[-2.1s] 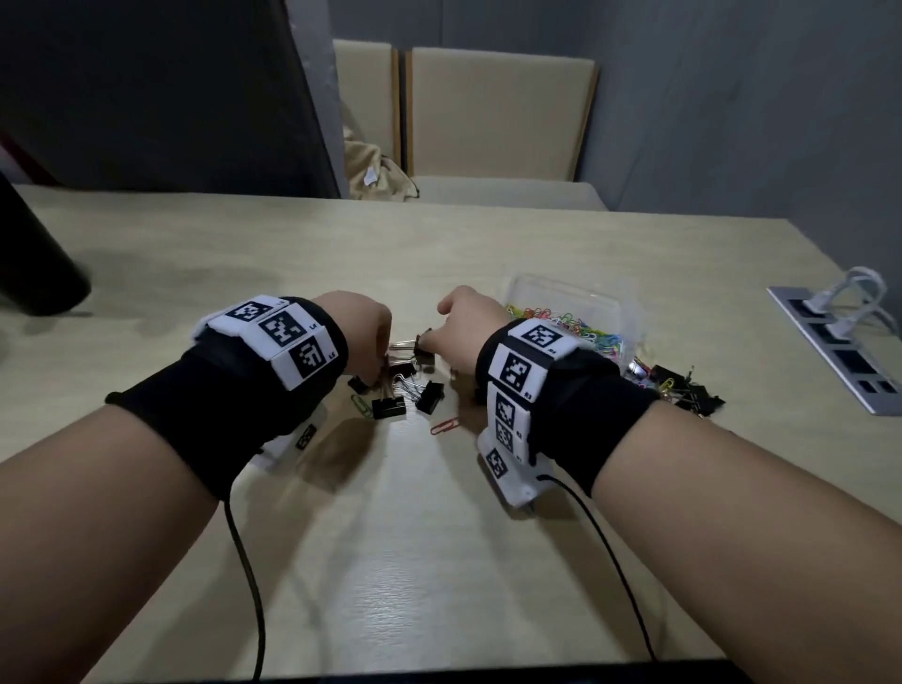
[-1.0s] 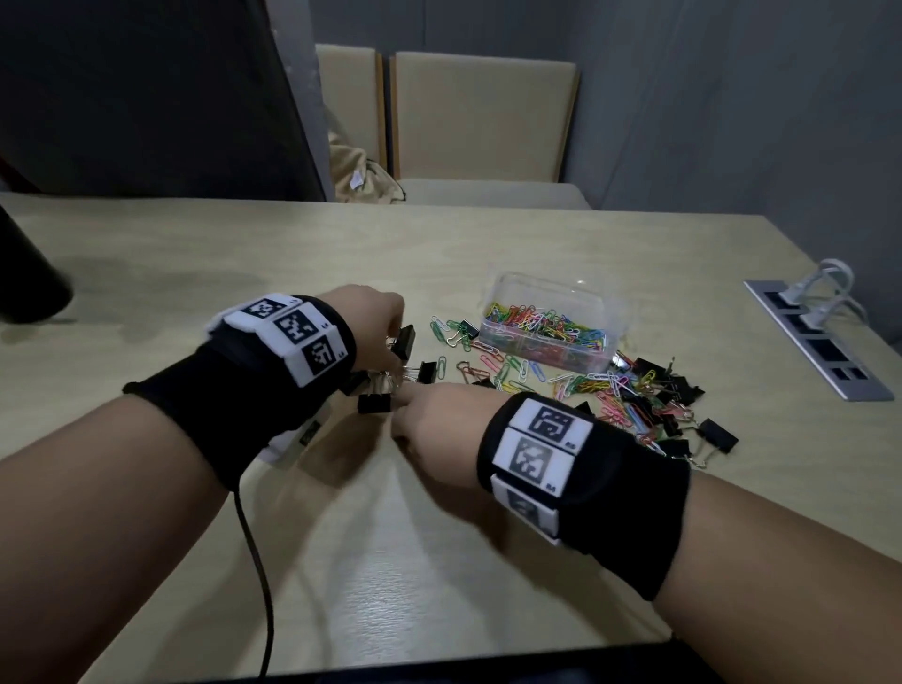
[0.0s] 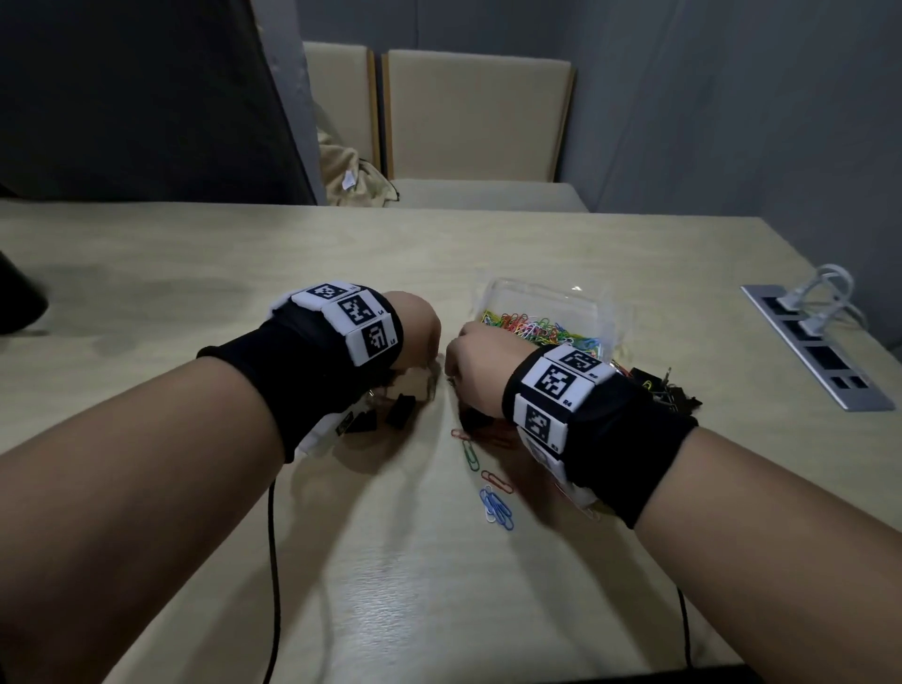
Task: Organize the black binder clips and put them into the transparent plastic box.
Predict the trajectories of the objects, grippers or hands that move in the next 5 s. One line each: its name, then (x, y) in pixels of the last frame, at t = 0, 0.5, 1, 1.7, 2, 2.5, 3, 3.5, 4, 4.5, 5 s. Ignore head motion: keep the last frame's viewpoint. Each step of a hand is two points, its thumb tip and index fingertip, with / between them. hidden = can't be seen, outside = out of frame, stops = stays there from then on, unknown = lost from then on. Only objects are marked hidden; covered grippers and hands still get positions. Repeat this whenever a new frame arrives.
black binder clip: (475, 419) (475, 419) (475, 419) (475, 419) (488, 453) (427, 369) hidden hidden hidden (436, 367) (436, 367)
black binder clip: (458, 367) (460, 379) hidden hidden hidden hidden hidden hidden hidden (406, 349) (406, 349)
bunch of colored paper clips: hidden hidden hidden hidden hidden hidden hidden (504, 460) (504, 460) (530, 459) (533, 456)
left hand: (418, 348)/(415, 352) (451, 363)/(470, 347) (443, 355)/(431, 336) (406, 340)/(408, 333) (402, 355)/(405, 361) (397, 342)/(394, 340) (436, 405)/(419, 407) (461, 390)/(445, 382) (478, 379)/(475, 364) (496, 426)/(506, 405) (490, 463)/(506, 408)
right hand: (465, 367)/(454, 372) (490, 363)/(487, 368) (482, 366)/(473, 368) (483, 424)/(485, 404) (483, 446)/(476, 428) (438, 353)/(430, 336) (481, 406)/(475, 401) (536, 379)/(502, 362) (541, 407)/(497, 407) (577, 427)/(567, 421) (576, 406)/(571, 397)

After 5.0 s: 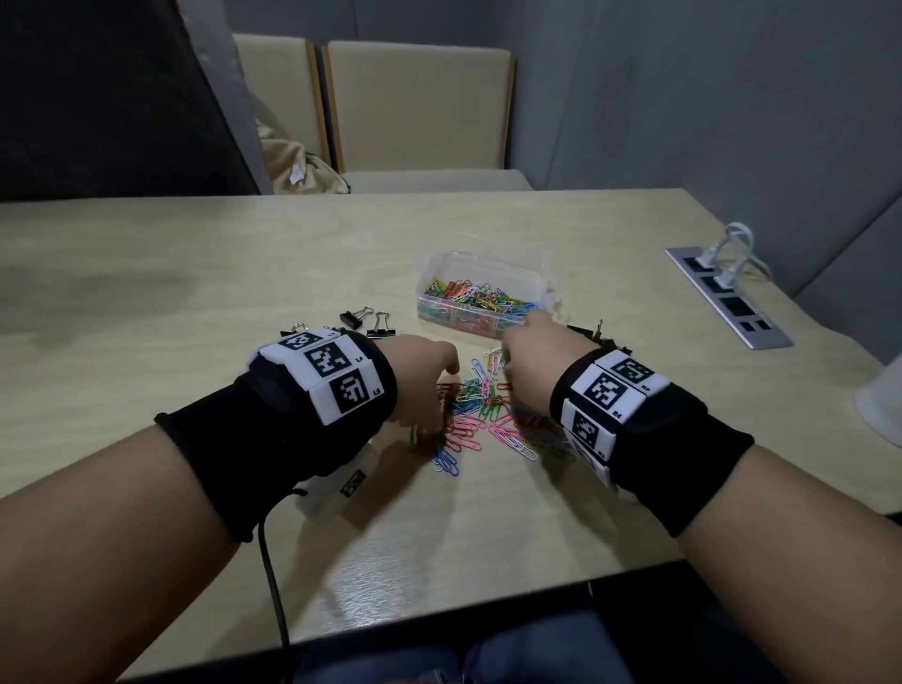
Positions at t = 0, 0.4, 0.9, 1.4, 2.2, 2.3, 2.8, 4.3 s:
bunch of colored paper clips: (475, 409) (434, 403) (446, 369) (381, 366) (375, 396) (379, 398) (369, 391) (385, 394)
left hand: (435, 418)/(450, 369) (423, 342)/(426, 350) (419, 322)/(441, 363) (383, 335)/(394, 341) (369, 339)/(391, 368) (375, 339)/(397, 372) (367, 354)/(384, 367) (382, 353)/(398, 367)
right hand: (511, 360)/(509, 355) (451, 401)/(449, 378) (444, 358)/(449, 353) (474, 373)/(488, 398) (449, 381)/(444, 390) (438, 373)/(435, 380) (401, 378)/(388, 373) (475, 381)/(467, 389)

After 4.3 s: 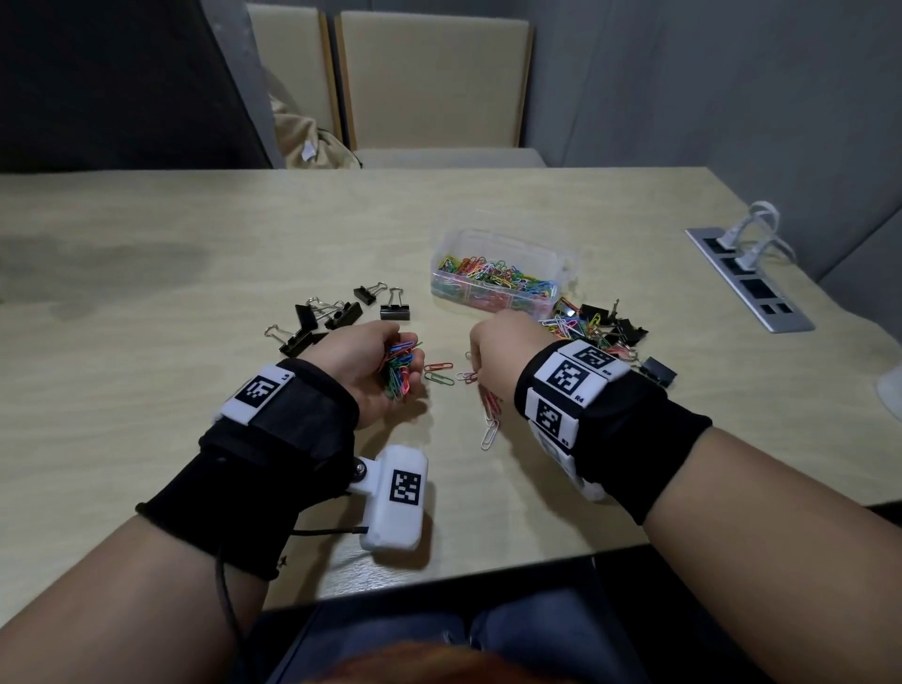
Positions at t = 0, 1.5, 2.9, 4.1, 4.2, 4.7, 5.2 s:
bunch of colored paper clips: (399, 368) (490, 265) hidden hidden hidden hidden hidden
black binder clip: hidden hidden hidden (540, 333) (532, 330) (445, 310) (421, 315)
left hand: (396, 328)/(412, 341) (495, 218)/(502, 228) (550, 349)/(558, 327) (528, 339)/(532, 317) (524, 333)/(531, 316) (465, 323)/(442, 306) (429, 330)/(411, 316)
right hand: (489, 358)/(479, 365) (541, 263)/(520, 262) (580, 382)/(590, 377) (589, 334)/(593, 316) (581, 329)/(587, 313) (498, 297)/(506, 292) (485, 309)/(477, 295)

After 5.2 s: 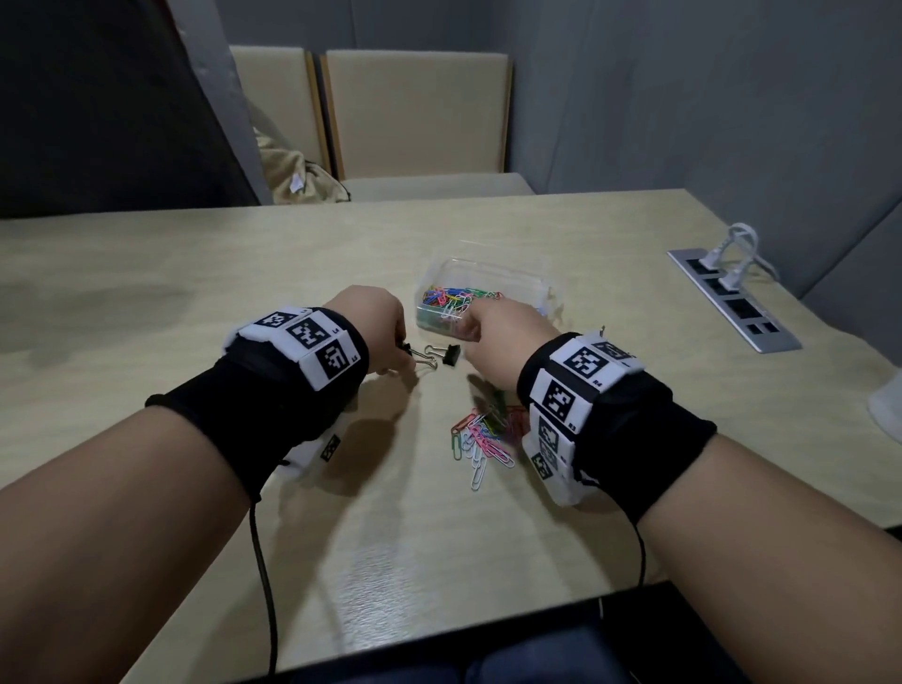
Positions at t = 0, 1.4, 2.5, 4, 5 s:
left hand: (414, 365)/(396, 351) (560, 371)/(578, 357) (605, 410)/(585, 370) (446, 374)/(437, 349) (532, 372)/(547, 360)
right hand: (470, 342)/(461, 327) (592, 410)/(610, 380) (688, 360)/(663, 350) (607, 395)/(607, 395) (612, 385)/(595, 380)

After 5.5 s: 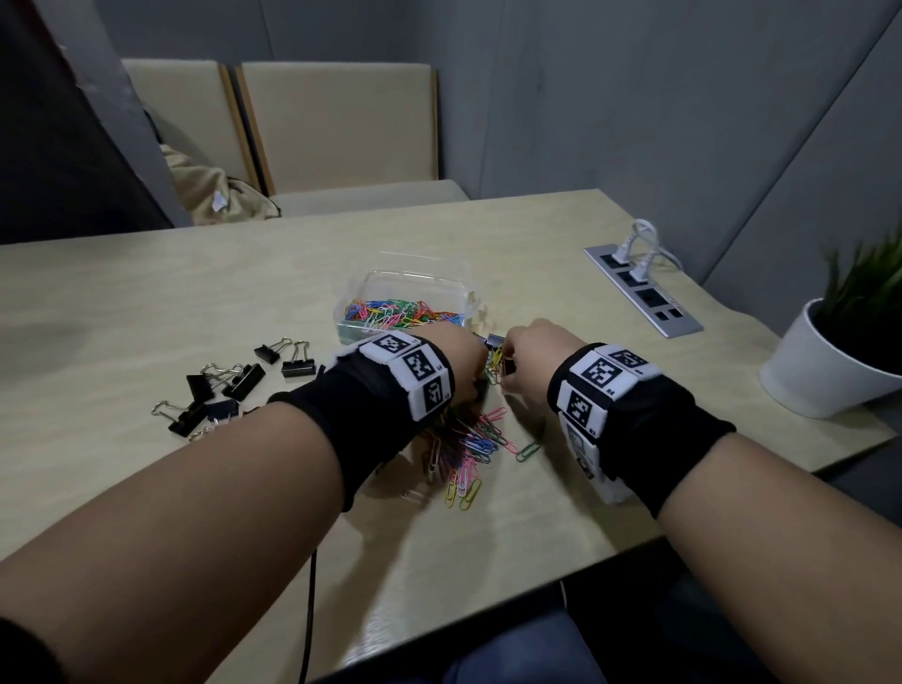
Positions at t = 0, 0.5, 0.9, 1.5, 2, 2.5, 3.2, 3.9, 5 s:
black binder clip: (495, 343) (499, 343) (475, 341) (470, 348) (470, 347) (469, 348) (469, 349) (470, 349) (478, 356)
left hand: (474, 381)/(472, 367) (493, 349)/(478, 340) (468, 336)/(457, 341) (450, 329)/(438, 340) (445, 331)/(433, 341) (441, 332)/(426, 347) (441, 334)/(426, 351) (432, 349)/(406, 370) (412, 360)/(387, 367)
right hand: (512, 365)/(508, 353) (528, 337)/(536, 340) (512, 346)/(490, 340) (534, 336)/(526, 343) (528, 313)/(530, 310) (488, 358)/(485, 346) (493, 340)/(478, 337) (539, 342)/(536, 344) (493, 354)/(478, 349)

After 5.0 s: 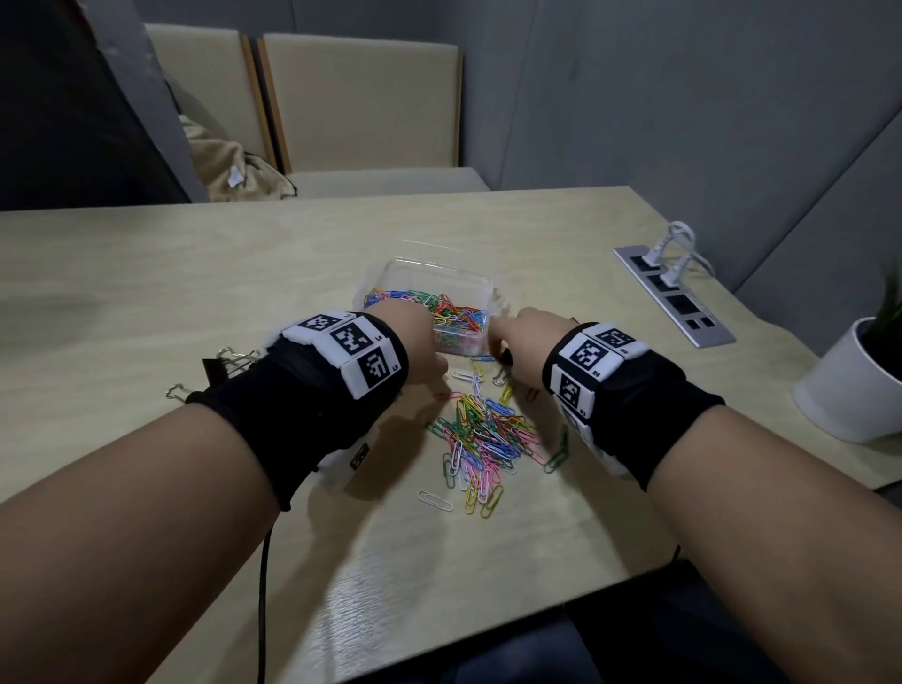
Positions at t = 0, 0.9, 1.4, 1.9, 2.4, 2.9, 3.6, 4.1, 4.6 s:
transparent plastic box: (430, 302) (430, 302) (430, 302) (430, 302) (430, 302) (430, 302) (428, 326) (430, 319) (430, 319)
black binder clip: (503, 355) (577, 332) stops
bunch of colored paper clips: (485, 437) (485, 437) (485, 437) (480, 437) (467, 406) (482, 375) (429, 318) stops
bunch of colored paper clips: hidden hidden hidden hidden (466, 454) (466, 454) (466, 454) (476, 442) (474, 409)
left hand: (435, 356)/(410, 363) (477, 380)/(467, 369) (467, 423)/(477, 397) (450, 465)/(454, 400) (392, 321)/(377, 325) (390, 303)/(371, 316) (410, 331)/(403, 312) (428, 484)/(426, 396) (458, 453)/(444, 408)
right hand: (518, 354)/(502, 348) (521, 392)/(491, 377) (539, 430)/(529, 399) (482, 480)/(505, 403) (486, 401)/(468, 389) (483, 374)/(479, 362) (442, 309)/(438, 284) (523, 534)/(526, 450) (473, 436)/(485, 364)

